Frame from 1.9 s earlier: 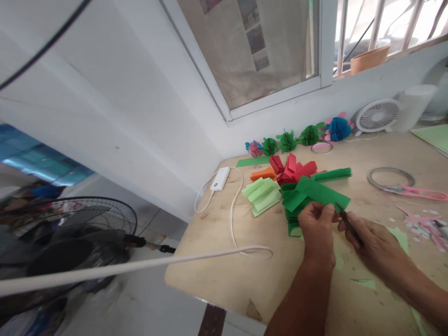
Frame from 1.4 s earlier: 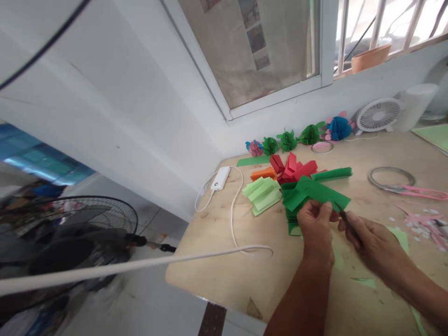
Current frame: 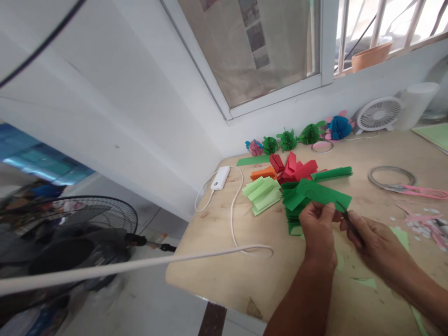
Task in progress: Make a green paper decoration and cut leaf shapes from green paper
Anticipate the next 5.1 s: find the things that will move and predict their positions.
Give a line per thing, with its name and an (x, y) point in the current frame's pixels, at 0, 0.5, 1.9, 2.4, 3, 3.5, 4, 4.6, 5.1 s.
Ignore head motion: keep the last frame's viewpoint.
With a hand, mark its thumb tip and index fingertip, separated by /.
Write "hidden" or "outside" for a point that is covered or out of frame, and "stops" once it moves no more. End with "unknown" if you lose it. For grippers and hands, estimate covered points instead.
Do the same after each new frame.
left hand: (335, 199)/(333, 211) (337, 201)/(334, 213) (343, 204)/(338, 213) (343, 205)/(338, 214) (343, 204)/(337, 215) (339, 203)/(336, 212) (340, 201)/(338, 214) (343, 202)/(339, 214) (340, 201)/(336, 209)
right hand: (346, 212)/(347, 237) (346, 212)/(352, 240) (350, 211)/(362, 242) (350, 210)/(361, 241) (349, 211)/(358, 240) (349, 211)/(351, 237) (349, 212)/(361, 242) stops

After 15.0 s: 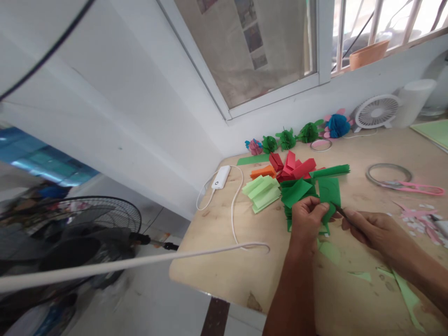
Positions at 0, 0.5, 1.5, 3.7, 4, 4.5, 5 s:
dark green paper strip: (330, 195) (331, 195) (327, 192) (342, 203) (339, 204) stops
small dark scissors: (349, 220) (351, 220) (354, 219) (363, 220) (359, 222) (356, 221) (354, 220)
left hand: (333, 200)/(326, 209) (333, 200)/(325, 208) (329, 200)/(323, 205) (343, 207)/(342, 212) (342, 204)/(340, 212) (342, 203)/(338, 212) (343, 200)/(337, 210)
right hand: (341, 209)/(345, 233) (343, 209)/(347, 232) (348, 205)/(350, 232) (353, 206)/(359, 228) (351, 208)/(365, 235) (347, 207)/(362, 233) (344, 206)/(364, 234)

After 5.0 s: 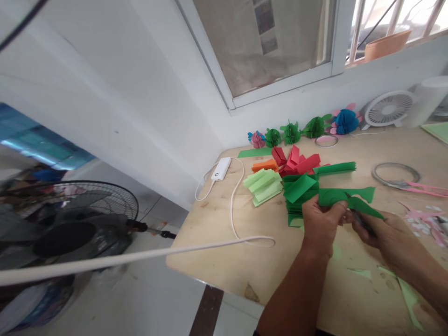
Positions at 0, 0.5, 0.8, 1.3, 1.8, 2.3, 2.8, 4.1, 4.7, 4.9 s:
left hand: (353, 197)/(344, 208) (354, 198)/(346, 210) (353, 200)/(346, 211) (350, 201)/(343, 211) (349, 203)/(346, 211) (351, 200)/(347, 211) (350, 202)/(347, 211) (350, 200)/(346, 209) (348, 199)/(344, 208) (344, 198)/(342, 205)

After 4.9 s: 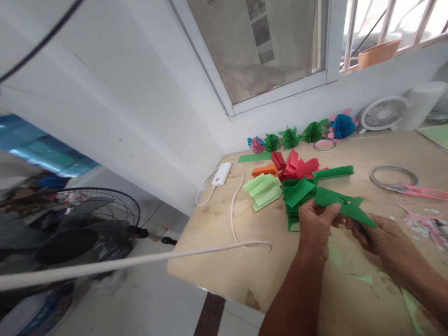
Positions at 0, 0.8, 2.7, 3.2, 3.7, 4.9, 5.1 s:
dark green paper strip: (342, 203) (340, 208) (339, 210) stops

